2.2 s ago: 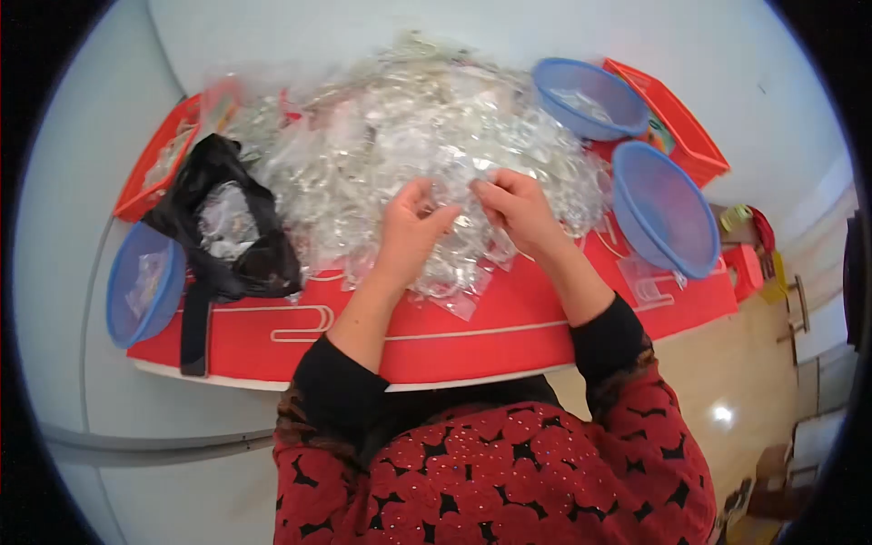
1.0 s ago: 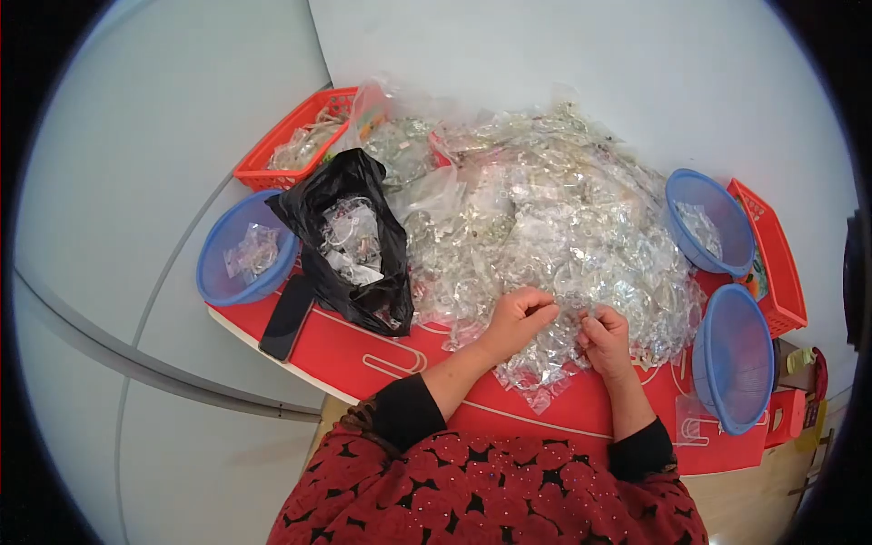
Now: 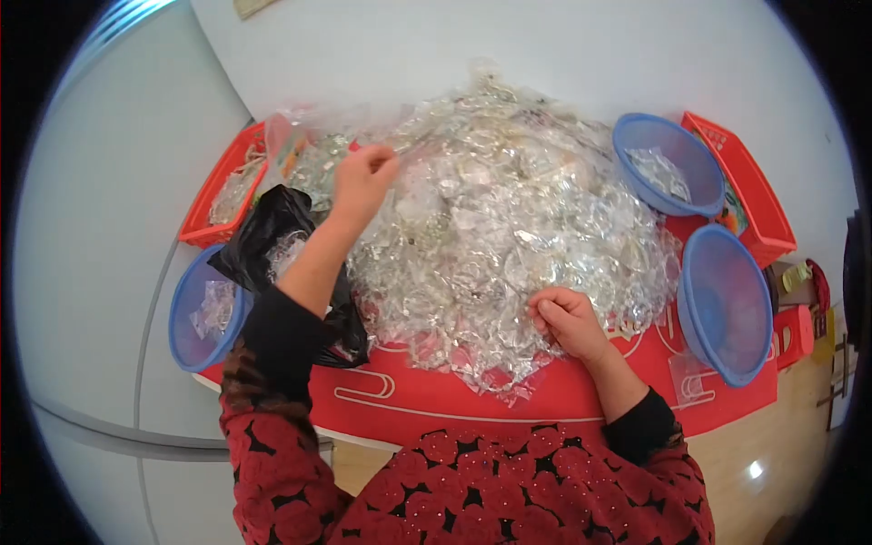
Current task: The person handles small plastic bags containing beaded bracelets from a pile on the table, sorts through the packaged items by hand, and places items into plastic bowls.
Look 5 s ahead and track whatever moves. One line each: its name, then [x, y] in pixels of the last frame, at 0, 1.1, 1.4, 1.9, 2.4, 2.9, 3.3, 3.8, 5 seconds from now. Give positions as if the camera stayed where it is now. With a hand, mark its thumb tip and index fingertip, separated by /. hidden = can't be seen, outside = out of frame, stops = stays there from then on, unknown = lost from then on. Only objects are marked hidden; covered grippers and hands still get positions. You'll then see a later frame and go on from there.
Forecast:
small clear bag with bracelet: [406, 153] [502, 276] [494, 278] [517, 275] [532, 309] [528, 322] [408, 302] [215, 166] hidden
pile of bagged bracelets: [497, 225] [497, 225] [497, 225] [497, 225] [497, 225] [497, 225] [497, 225] [497, 225] [513, 236]
left hand: [394, 164]/[390, 157] [481, 234]/[471, 239] [476, 241]/[473, 237] [483, 249]/[485, 247] [517, 300]/[515, 295] [507, 307]/[503, 313] [390, 303]/[392, 298] [211, 173]/[216, 175] [546, 284]/[558, 248]
right hand: [542, 303]/[533, 305] [544, 301]/[530, 289] [545, 303]/[531, 292] [548, 304]/[537, 290] [553, 296]/[545, 304] [552, 298]/[544, 306] [548, 295]/[535, 298] [544, 300]/[533, 301] [626, 275]/[615, 274]

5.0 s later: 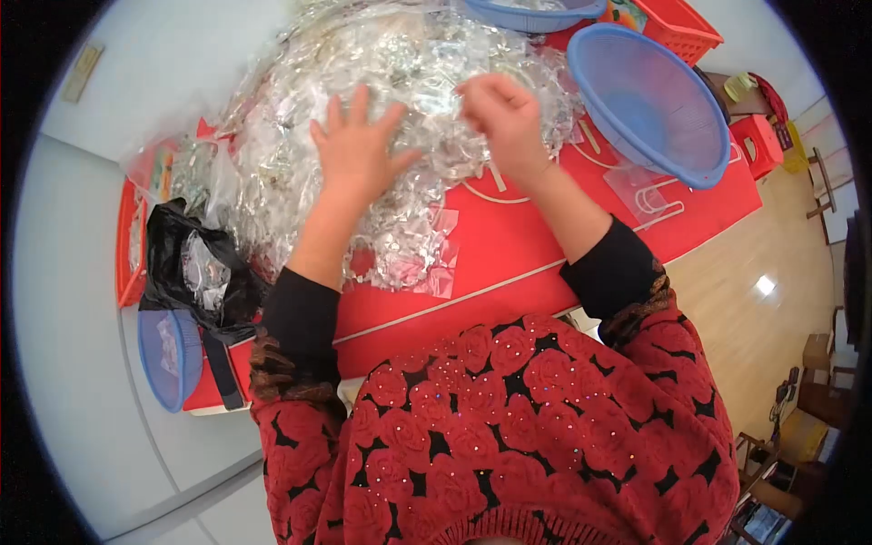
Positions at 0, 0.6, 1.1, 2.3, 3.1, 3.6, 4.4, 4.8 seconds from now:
pile of bagged bracelets: [381, 123] [369, 108] [373, 122] [383, 125] [368, 110] stops
left hand: [407, 148]/[400, 106] [554, 151]/[577, 123] [446, 69]/[453, 57] [275, 95]/[263, 86] [308, 182]/[291, 169] [458, 406]/[467, 400] outside outside
right hand: [471, 91]/[459, 96] [399, 294]/[399, 289] [406, 284]/[410, 277] [395, 281]/[392, 276] [393, 285]/[392, 280] [397, 289]/[393, 282] [385, 285]/[381, 279] [342, 208]/[329, 202]

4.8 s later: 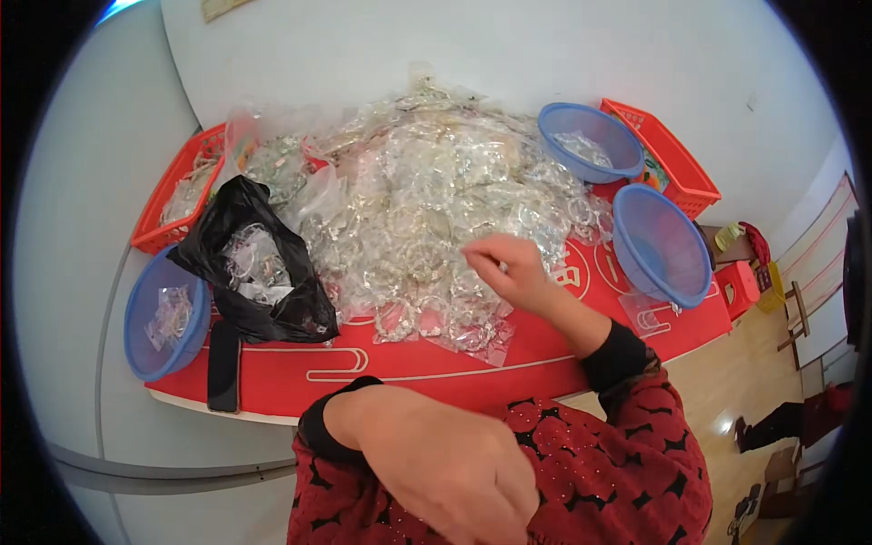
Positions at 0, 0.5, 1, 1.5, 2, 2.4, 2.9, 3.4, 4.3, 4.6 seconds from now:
silver beaded bracelet: [463, 266] [475, 174] [473, 199] [470, 197] [467, 211] [472, 216] [438, 274] [456, 287] [466, 276] [466, 275]
small clear zip bag: [646, 313] [646, 313] [646, 313] [646, 313] [646, 313] [646, 313] [646, 313] [639, 309] [507, 262] [501, 263]
left hand: outside [479, 268]/[482, 263] [450, 184]/[464, 189] [435, 176]/[447, 181] [456, 187]/[467, 194] [457, 190]/[467, 202] [420, 250]/[430, 251] [440, 270]/[455, 269] [481, 274]/[477, 263] [473, 273]/[470, 279]
right hand: [474, 259]/[467, 251] [478, 161]/[477, 159] [504, 179]/[489, 180] [507, 177]/[492, 179] [490, 198]/[480, 192] [489, 204]/[486, 208] [472, 231]/[467, 224] [640, 316]/[642, 310] [533, 261]/[524, 251] [521, 277]/[511, 278]

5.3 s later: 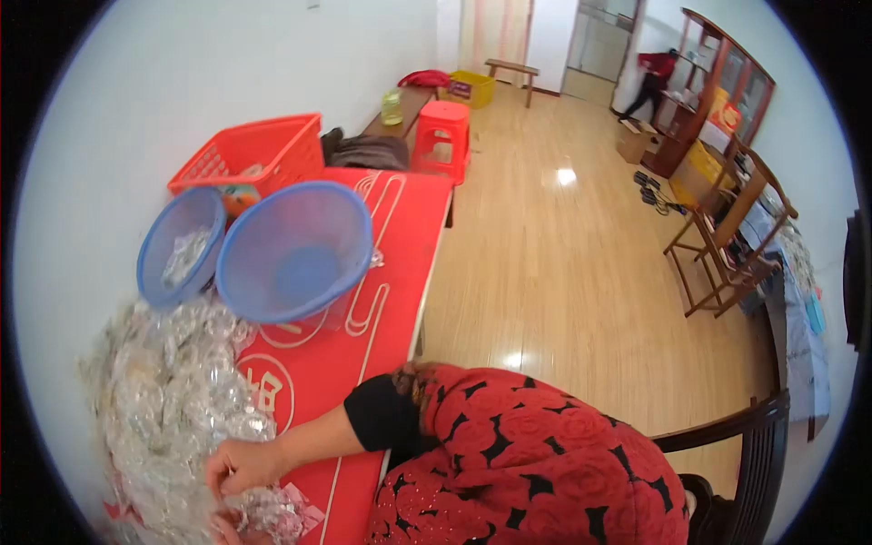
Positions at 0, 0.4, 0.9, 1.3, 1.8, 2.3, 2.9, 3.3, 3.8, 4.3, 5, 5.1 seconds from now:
small clear zip bag: [209, 516] [208, 521] [212, 527] [222, 508] [215, 522] [216, 519] outside stops
left hand: [216, 519]/[215, 508] [217, 519]/[213, 506] [222, 524]/[214, 518] [230, 518]/[219, 507] [229, 523]/[224, 510] [226, 530]/[221, 520] [249, 526]/[239, 514] [238, 524]/[234, 513] [239, 524]/[235, 512] [239, 526]/[237, 518] stops
right hand: [228, 493]/[226, 493] [238, 488]/[228, 499] [228, 492]/[211, 489] [214, 463]/[215, 466] [217, 473]/[220, 476] [217, 471]/[212, 472] [237, 513]/[225, 500] [235, 500]/[236, 500] [236, 496]/[241, 498] [235, 501]/[238, 501] [247, 506]/[243, 506] [247, 508]/[248, 507]

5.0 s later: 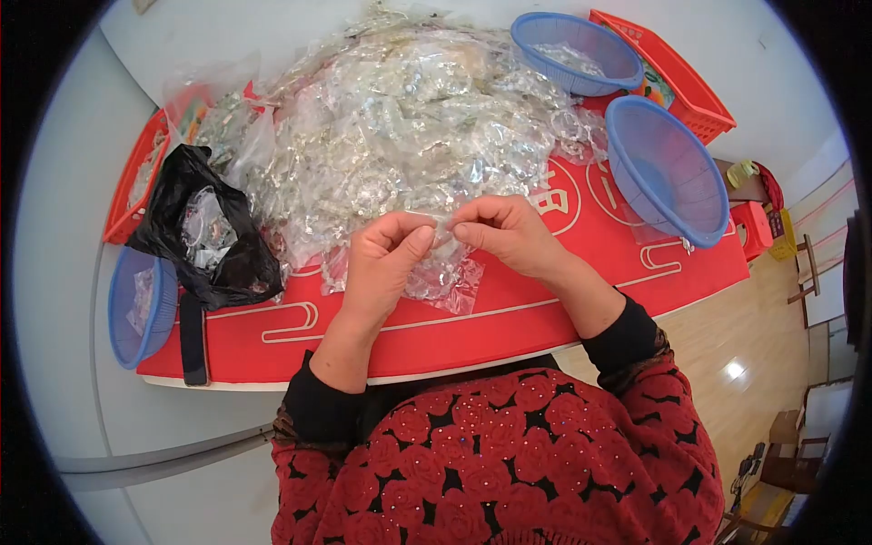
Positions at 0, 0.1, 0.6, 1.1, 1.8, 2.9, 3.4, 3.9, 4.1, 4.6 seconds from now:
left hand: [429, 232]/[431, 224] [430, 231]/[432, 228] [430, 235]/[429, 238] [429, 232]/[428, 235] [425, 236]/[417, 213] [406, 218]/[398, 193] [402, 216]/[415, 218] [404, 216]/[395, 209] [446, 246]/[427, 236] [437, 246]/[432, 245]
right hand: [460, 230]/[451, 226] [460, 232]/[456, 232] [457, 230]/[451, 231] [451, 237]/[452, 215] [476, 223]/[466, 205] [474, 227]/[480, 212] [472, 230]/[456, 221] [470, 238]/[455, 224] [466, 236]/[457, 222] [458, 247]/[459, 229]

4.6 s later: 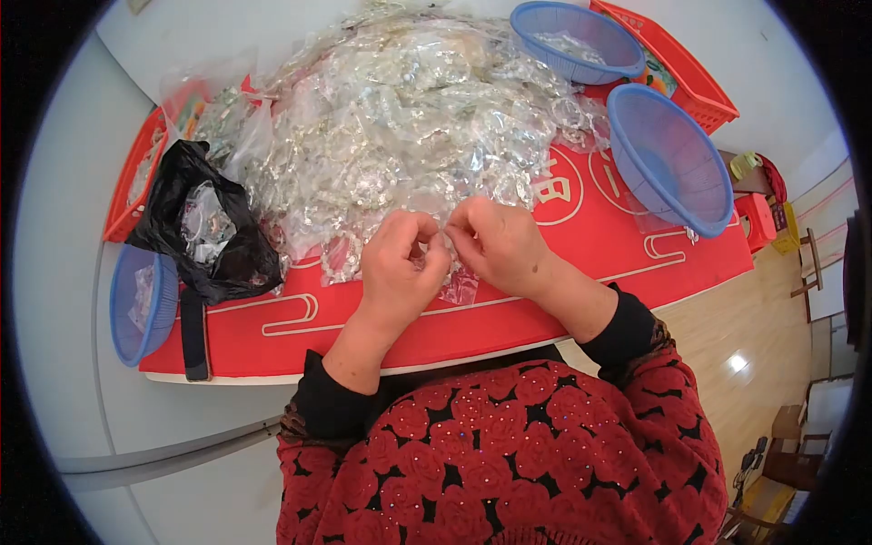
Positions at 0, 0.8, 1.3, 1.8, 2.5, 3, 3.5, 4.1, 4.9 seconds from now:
silver beaded bracelet: hidden hidden hidden hidden [451, 197] [448, 176] [489, 131] [475, 144] [483, 140]
small clear zip bag: [441, 245] [414, 208] [388, 204] [357, 207] [332, 221] [365, 184] [441, 144] [442, 146] [426, 140]
left hand: [436, 234]/[431, 233] [388, 211]/[387, 215] [361, 202]/[357, 205] [343, 212]/[341, 213] [316, 210]/[313, 211] [360, 190]/[353, 192] [434, 150]/[423, 152] [426, 150]/[419, 136] [397, 149]/[391, 146]
right hand: [458, 235]/[459, 217] [454, 187]/[459, 186] [422, 187]/[424, 185] [413, 188]/[419, 174] [460, 183]/[454, 176] [457, 144]/[443, 151] [464, 132]/[481, 118] [456, 156]/[473, 134] [500, 119]/[494, 118]

